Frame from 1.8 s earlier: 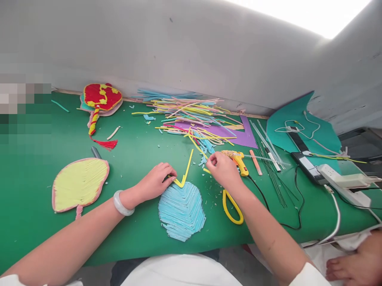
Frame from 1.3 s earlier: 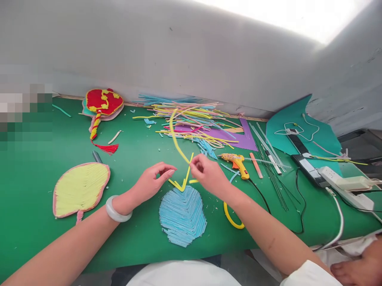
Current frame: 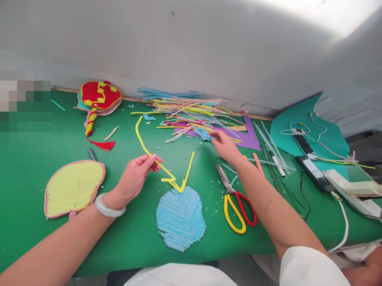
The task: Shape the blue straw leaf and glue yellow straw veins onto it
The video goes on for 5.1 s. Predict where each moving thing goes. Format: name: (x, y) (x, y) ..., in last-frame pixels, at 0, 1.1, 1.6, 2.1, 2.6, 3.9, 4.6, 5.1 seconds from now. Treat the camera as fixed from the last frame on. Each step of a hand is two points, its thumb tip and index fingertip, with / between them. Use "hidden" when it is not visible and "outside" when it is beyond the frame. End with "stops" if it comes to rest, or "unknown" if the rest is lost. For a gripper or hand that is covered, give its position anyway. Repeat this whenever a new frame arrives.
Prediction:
long yellow pipe cleaner: (147, 152) (147, 152) (155, 157) (156, 157) stops
short V-shaped yellow pipe cleaner: (184, 184) (184, 183) (184, 184) (186, 191) (185, 192) (185, 191) (186, 186) (186, 186)
left hand: (157, 155)/(161, 162) (153, 151)/(153, 163) (159, 157)/(158, 168) stops
right hand: (211, 143)/(207, 138) (189, 176)/(181, 176) (187, 180)/(184, 184) (189, 184)/(188, 189) (191, 184)/(187, 189) (192, 185)/(187, 189) (184, 216)/(179, 198) (178, 225)/(177, 201)

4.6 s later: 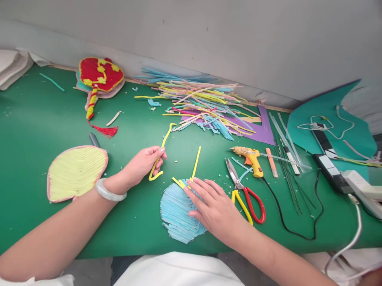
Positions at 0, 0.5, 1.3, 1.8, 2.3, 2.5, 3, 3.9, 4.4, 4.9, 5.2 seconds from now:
long yellow pipe cleaner: (163, 146) (163, 146) (166, 185) (166, 183) (166, 183) (166, 183) (166, 184) (165, 184) (166, 183) (166, 184) (161, 176)
left hand: (167, 148)/(164, 159) (167, 148)/(165, 159) (174, 181)/(170, 200) (173, 181)/(170, 199) (174, 181)/(170, 199) (174, 181)/(170, 199) (174, 180)/(170, 199) (173, 182)/(170, 199) (173, 181)/(170, 199) (171, 182)/(170, 200) (167, 181)/(172, 189)
right hand: (190, 209)/(184, 191) (183, 217)/(182, 193) (192, 192)/(186, 188) (192, 191)/(188, 190) (191, 190)/(188, 188) (190, 188)/(188, 190) (191, 188)/(189, 192) (189, 201)/(185, 188) (182, 216)/(183, 189) (207, 205)/(202, 186) (192, 213)/(191, 208)

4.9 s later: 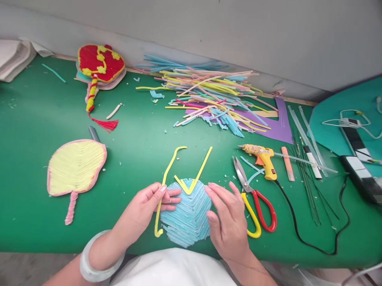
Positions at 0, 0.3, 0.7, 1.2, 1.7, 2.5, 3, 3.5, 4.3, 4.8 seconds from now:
long yellow pipe cleaner: (164, 184) (157, 176) (167, 177) (283, 171) (236, 124) (217, 130) (199, 141) (218, 132) (252, 146) (267, 161)
left hand: (169, 183)/(168, 202) (164, 183)/(170, 191) (178, 190)/(186, 197) (193, 200)/(196, 197) (195, 182)/(190, 183) (187, 163)/(183, 166) (188, 162)/(184, 167) (192, 170)/(185, 176) (195, 179)/(187, 181) (194, 178)/(187, 182)
right hand: (209, 211)/(204, 190) (191, 220)/(190, 214) (206, 253)/(185, 229) (210, 201)/(211, 200) (203, 182)/(203, 187) (198, 171)/(194, 173) (202, 174)/(197, 174) (208, 171)/(206, 172) (211, 167)/(210, 166) (214, 164)/(213, 163)

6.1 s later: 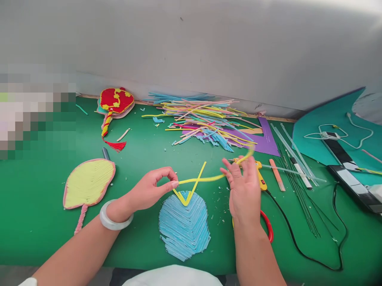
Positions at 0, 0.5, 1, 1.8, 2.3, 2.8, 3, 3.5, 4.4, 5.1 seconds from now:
long yellow pipe cleaner: (220, 176) (229, 167) (232, 196) (223, 182) (207, 165) (217, 154) (219, 156) (204, 162) (194, 162) (198, 161)
left hand: (179, 181)/(175, 186) (179, 179)/(177, 184) (179, 176)/(177, 179) (183, 185)/(179, 190) (178, 171)/(175, 175) (182, 183)/(180, 188) (178, 181)/(178, 186) (179, 185)/(178, 189) stops
right hand: (234, 164)/(252, 153) (198, 183)/(194, 176) (198, 185)/(192, 186) (192, 196)/(180, 203) (201, 189)/(198, 195) (199, 174)/(197, 175) (197, 174)/(197, 183) (192, 182)/(197, 191) (189, 181)/(194, 188) (193, 179)/(196, 188)

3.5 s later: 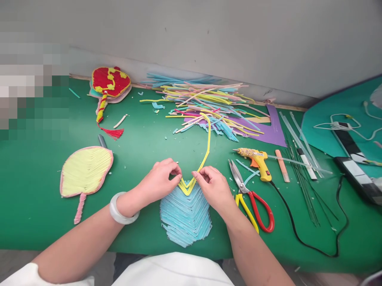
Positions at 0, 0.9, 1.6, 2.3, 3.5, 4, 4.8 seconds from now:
long yellow pipe cleaner: (208, 151) (197, 151) (201, 150) (198, 153) (202, 154) (205, 153) (206, 153)
left hand: (180, 174)/(179, 178) (181, 176)/(180, 179) (181, 176)/(179, 180) (181, 176)/(179, 179) (198, 238)/(195, 204) (198, 240)/(197, 204) (196, 235)/(195, 202)
right hand: (194, 171)/(200, 181) (191, 170)/(196, 178) (195, 168)/(198, 178) (193, 171)/(198, 179) (198, 165)/(198, 175) (199, 164)/(199, 173) (201, 162)/(201, 173)

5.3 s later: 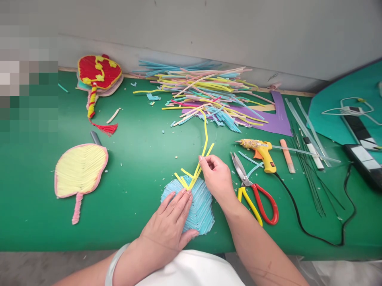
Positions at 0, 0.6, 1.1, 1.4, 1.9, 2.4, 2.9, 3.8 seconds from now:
left hand: (197, 231)/(196, 197) (197, 229)/(195, 198) (197, 229)/(195, 198) (198, 228)/(194, 198) (200, 223)/(195, 197) stops
right hand: (200, 157)/(201, 168) (195, 160)/(198, 171) (195, 164)/(197, 172) (195, 165)/(198, 173) (196, 166)/(198, 171) (196, 167)/(198, 170) (192, 164)/(194, 168) (186, 170)/(184, 171)

